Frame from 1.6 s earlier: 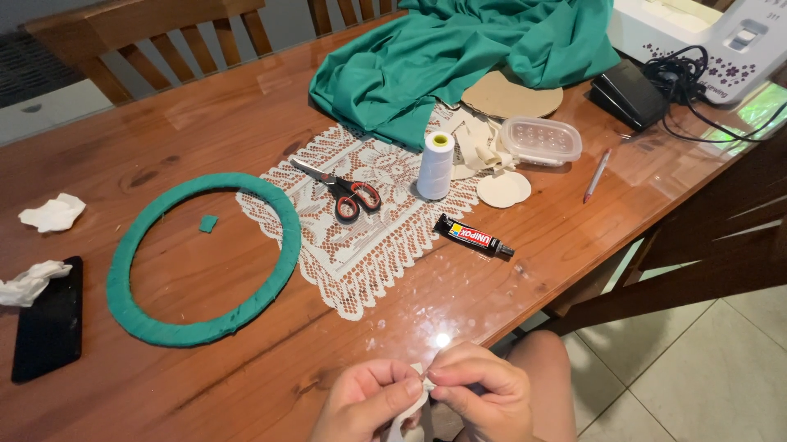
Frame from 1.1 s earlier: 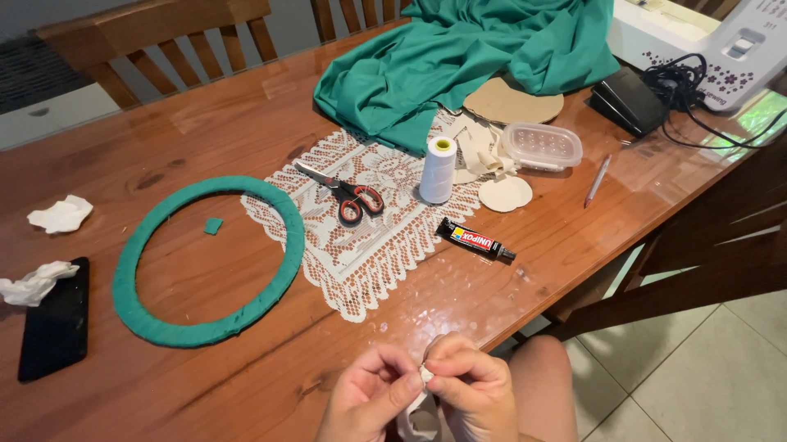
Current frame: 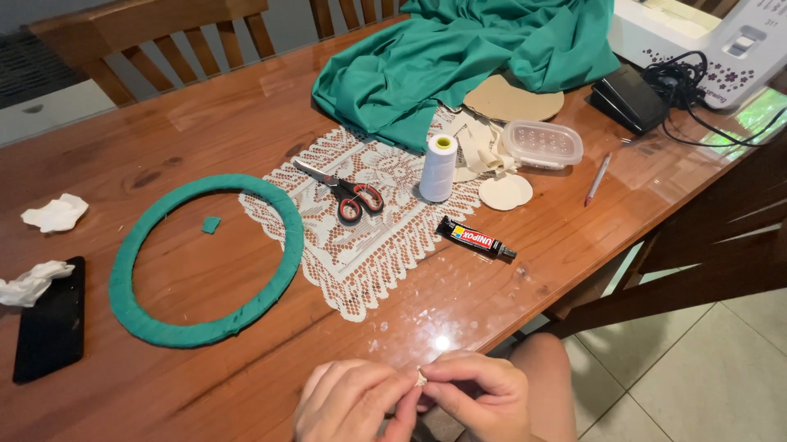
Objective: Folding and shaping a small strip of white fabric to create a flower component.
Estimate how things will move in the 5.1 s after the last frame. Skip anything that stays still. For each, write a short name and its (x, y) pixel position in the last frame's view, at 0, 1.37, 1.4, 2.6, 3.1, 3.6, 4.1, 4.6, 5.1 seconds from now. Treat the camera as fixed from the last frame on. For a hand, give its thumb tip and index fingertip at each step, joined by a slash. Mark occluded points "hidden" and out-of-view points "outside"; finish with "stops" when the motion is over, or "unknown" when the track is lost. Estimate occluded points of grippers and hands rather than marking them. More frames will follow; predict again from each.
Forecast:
white fabric strip: (421, 379) (414, 390) (414, 390) (416, 379) (404, 375) (418, 378) (427, 381) (386, 393) (417, 382)
left hand: (412, 370)/(415, 376) (415, 381)/(402, 381) (415, 380)/(404, 381) (413, 382)/(417, 378) (368, 389)/(384, 379) (427, 401)/(413, 366) (411, 379)/(421, 380) (413, 380)/(412, 386) (416, 380)/(413, 386)
right hand: (425, 392)/(426, 374) (425, 392)/(421, 378) (425, 391)/(421, 376) (417, 389)/(414, 373) (451, 371)/(445, 357) (436, 385)/(432, 370) stops

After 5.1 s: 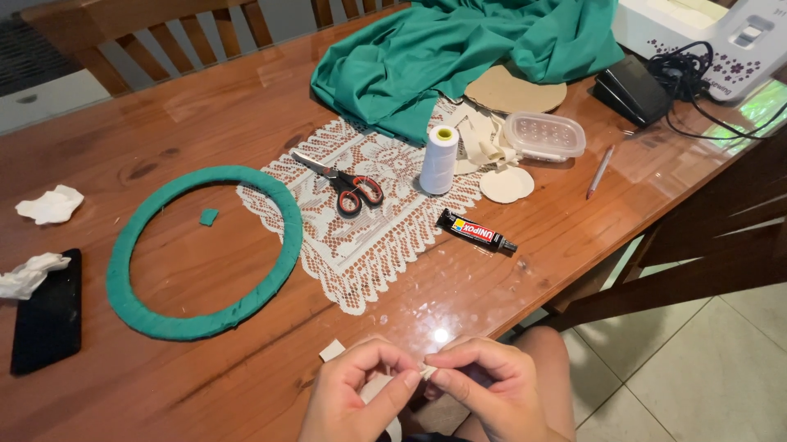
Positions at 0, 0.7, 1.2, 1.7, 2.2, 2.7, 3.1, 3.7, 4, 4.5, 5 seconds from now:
white fabric strip: (418, 374) (417, 395) (418, 371) (416, 370) (412, 375) (405, 399) (409, 370) (413, 369) (407, 385) (416, 374) (415, 374)
left hand: (417, 373)/(414, 378) (423, 388)/(406, 379) (423, 373)/(417, 366) (408, 368)/(413, 370) (403, 373)/(400, 377) (410, 377)/(407, 383) (416, 379)/(408, 369) (406, 366)/(402, 380) (410, 372)/(401, 384) (415, 367)/(407, 365) (431, 372)/(427, 352)
right hand: (434, 379)/(429, 366) (430, 391)/(425, 381) (429, 373)/(431, 364) (416, 385)/(417, 358) (424, 378)/(421, 363) (424, 379)/(419, 365) (427, 371)/(424, 359) (424, 371)/(422, 362) (421, 378)/(421, 369) (426, 375)/(421, 362) (434, 373)/(440, 348)

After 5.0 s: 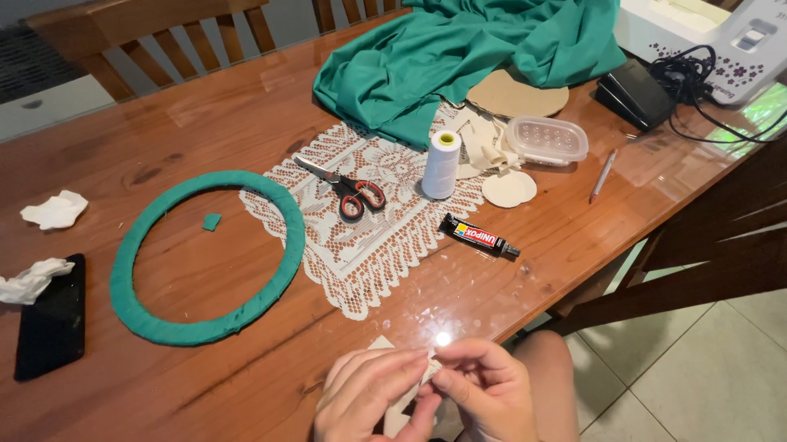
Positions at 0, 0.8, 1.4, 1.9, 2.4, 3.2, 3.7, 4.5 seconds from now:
white fabric strip: (418, 382) (349, 378) (421, 379) (407, 405) (403, 421) (413, 379) (428, 379) (408, 408)
right hand: (437, 381)/(443, 354) (464, 369)/(462, 353) (424, 386)/(426, 374) (422, 389)/(423, 376) (421, 400)/(416, 387) (444, 385)/(442, 372) (441, 387)/(439, 376) (431, 389)/(429, 378)

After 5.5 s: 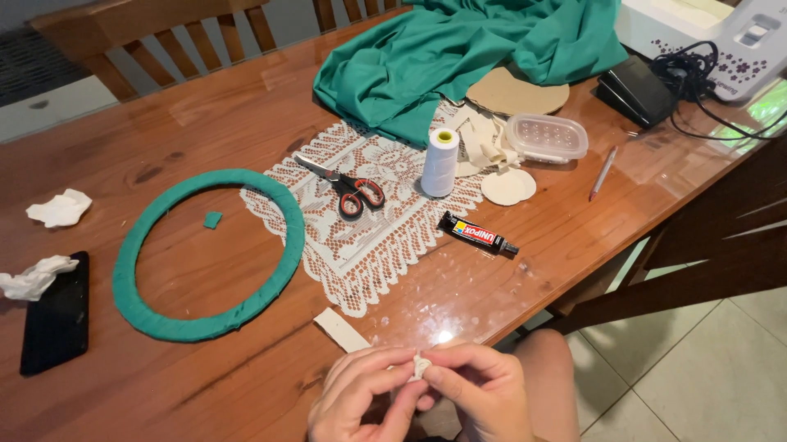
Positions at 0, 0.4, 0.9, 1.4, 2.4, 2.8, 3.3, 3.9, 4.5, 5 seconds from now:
white fabric strip: (419, 367) (410, 384) (417, 371) (415, 388) (415, 375) (414, 375) (404, 403) (418, 385) (419, 380) (417, 374)
left hand: (423, 369)/(417, 368) (407, 376)/(411, 376) (409, 372)/(409, 372) (417, 379)/(406, 388) (410, 372)/(411, 370) (407, 373)/(409, 373) (413, 382)/(410, 386) (423, 381)/(418, 373) (411, 375)/(413, 374) (410, 375)/(413, 370)
right hand: (427, 375)/(426, 359) (421, 394)/(422, 367) (428, 379)/(427, 364) (429, 383)/(428, 371) (418, 387)/(421, 363) (417, 385)/(416, 364) (430, 386)/(425, 372) (428, 380)/(426, 363) (415, 394)/(420, 371) (424, 383)/(426, 369)

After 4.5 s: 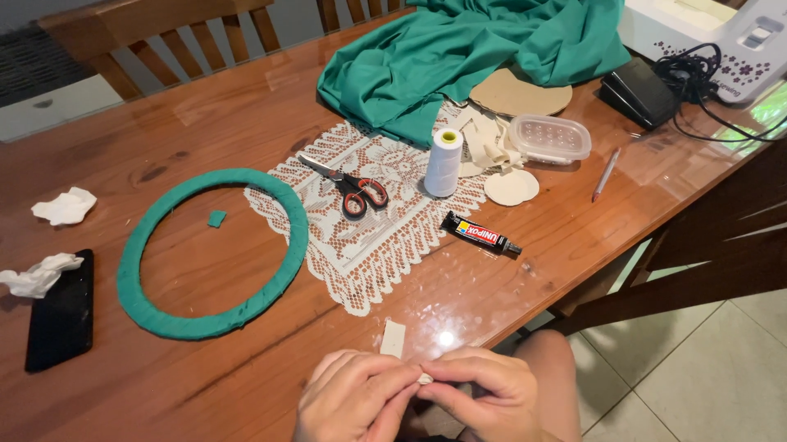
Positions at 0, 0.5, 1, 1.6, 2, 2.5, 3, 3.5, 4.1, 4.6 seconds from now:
white fabric strip: (423, 378) (420, 373) (396, 380) (418, 374) (425, 377) (400, 385) (399, 391) (418, 394) (419, 384) (410, 376)
left hand: (416, 373)/(417, 372) (414, 373)/(417, 368) (362, 402)/(394, 367) (426, 406)/(414, 362) (414, 378)/(418, 367) (409, 387)/(410, 359) (417, 379)/(417, 377) (417, 392)/(406, 397) (419, 384)/(401, 377) (409, 374)/(407, 371)
right hand: (418, 392)/(424, 370) (428, 382)/(429, 368) (441, 375)/(439, 366) (435, 383)/(433, 372) (431, 383)/(430, 374) (437, 380)/(438, 369) (433, 383)/(432, 377) (434, 392)/(432, 383) (429, 387)/(428, 375) (421, 386)/(417, 369)

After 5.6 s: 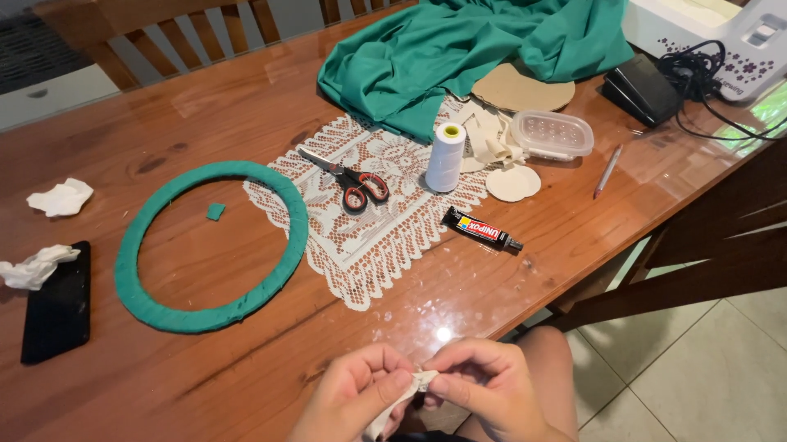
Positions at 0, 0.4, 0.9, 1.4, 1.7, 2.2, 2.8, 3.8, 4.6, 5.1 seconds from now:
white fabric strip: (406, 393) (409, 396) (419, 386) (419, 374) (419, 375) (414, 388) (421, 370) (423, 368) (422, 374) (418, 389)
left hand: (411, 375)/(410, 382) (414, 388)/(408, 389) (418, 383)/(413, 377) (410, 371)/(416, 373) (408, 377)/(416, 373) (409, 387)/(401, 392) (431, 379)/(420, 365) (410, 370)/(415, 362) (411, 365)/(415, 367) (413, 389)/(404, 397)

